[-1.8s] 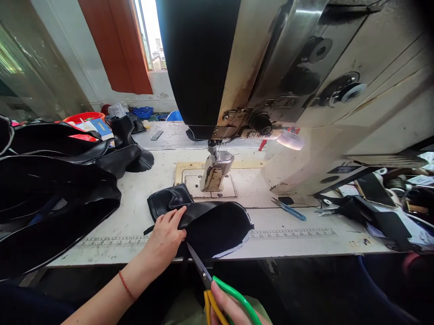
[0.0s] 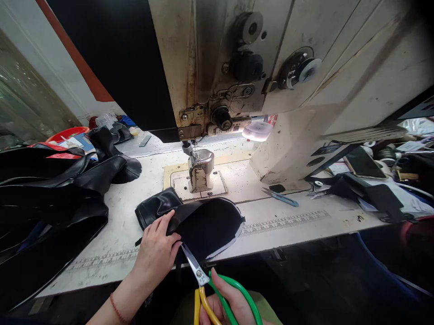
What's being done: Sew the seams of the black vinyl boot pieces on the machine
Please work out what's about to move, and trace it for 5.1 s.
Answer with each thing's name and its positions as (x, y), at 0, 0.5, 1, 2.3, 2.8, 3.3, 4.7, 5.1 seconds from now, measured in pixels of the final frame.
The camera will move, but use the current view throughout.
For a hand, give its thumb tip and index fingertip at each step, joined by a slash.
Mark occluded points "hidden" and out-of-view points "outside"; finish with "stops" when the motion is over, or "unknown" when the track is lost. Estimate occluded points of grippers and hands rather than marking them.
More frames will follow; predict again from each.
scissors with green and yellow handles: (202, 279) (206, 281) (205, 278) hidden hidden (214, 206) (226, 228) (242, 229)
black vinyl boot upper: (50, 255) (50, 255) (50, 255) (50, 255) (39, 264) (160, 267) (191, 266) (194, 268)

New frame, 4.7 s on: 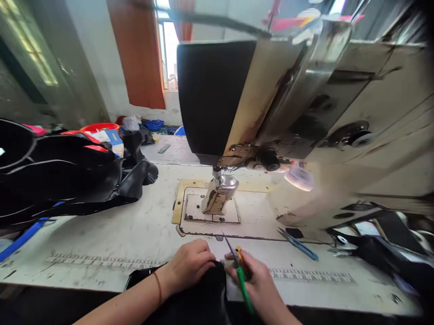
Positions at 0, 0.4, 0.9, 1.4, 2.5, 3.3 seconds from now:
scissors with green and yellow handles: (238, 264) (253, 270) (248, 263) (245, 265) (211, 255) (204, 252)
black vinyl boot upper: (190, 296) (195, 302) (194, 298) (193, 298) (182, 293) (181, 292)
left hand: (214, 260)/(215, 261) (212, 262)/(212, 268) (209, 255)/(213, 261) (208, 252)/(213, 259) (195, 225)/(195, 228) (173, 211)/(174, 210)
right hand: (228, 267)/(233, 270) (270, 267)/(268, 270) (262, 261)/(260, 261) (255, 263)/(259, 265) (222, 258)/(223, 251) (223, 253)/(218, 248)

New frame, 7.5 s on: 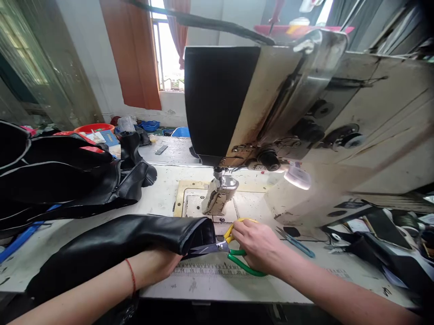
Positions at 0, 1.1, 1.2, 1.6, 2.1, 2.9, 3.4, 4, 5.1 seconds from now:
scissors with green and yellow handles: (225, 247) (194, 254) (187, 256) (215, 244) (243, 228) (205, 295) (206, 299) (206, 297) (217, 290)
black vinyl boot upper: hidden (125, 241) (123, 241) (107, 244) (190, 246) (192, 234) (192, 234) (191, 237) (193, 231)
right hand: (231, 248)/(236, 240) (206, 247)/(204, 247) (201, 252)/(197, 252) (221, 255)/(216, 244) (228, 235)/(236, 233) (206, 286)/outside (208, 288)/outside (209, 281)/outside (218, 279)/outside

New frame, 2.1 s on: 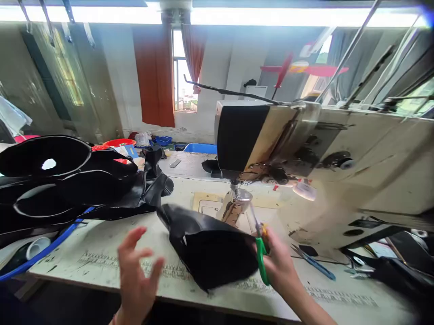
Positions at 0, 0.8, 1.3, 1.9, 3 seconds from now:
scissors with green and yellow handles: (259, 235) (223, 302) (226, 303) (225, 301) (234, 298)
black vinyl boot upper: (210, 248) (209, 242) (209, 242) (208, 243) (209, 239)
left hand: (170, 247)/(164, 245) (193, 255)/(202, 255) (193, 253)/(197, 260) (195, 255)/(191, 266) (202, 252)/(205, 257)
right hand: (245, 240)/(253, 240) (224, 293)/outside (227, 291)/outside (227, 286)/outside (235, 287)/outside

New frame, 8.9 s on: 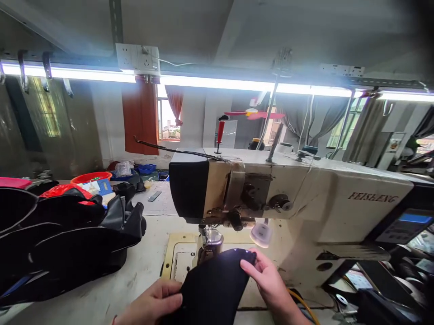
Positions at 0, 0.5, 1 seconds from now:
black vinyl boot upper: (214, 289) (223, 256) (217, 263)
left hand: (194, 296)/(195, 298) (210, 245)/(213, 253) (205, 235)/(204, 237)

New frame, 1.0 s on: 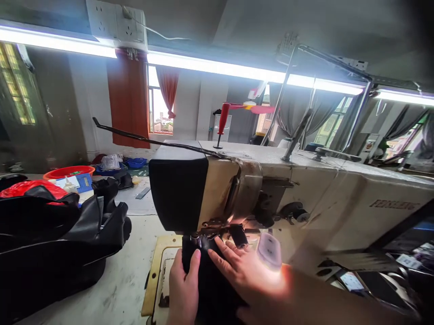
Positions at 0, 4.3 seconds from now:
black vinyl boot upper: (212, 282) (206, 267)
left hand: (198, 248)/(196, 247) (207, 259)/(207, 240)
right hand: (228, 288)/(207, 248) (226, 277)/(205, 245)

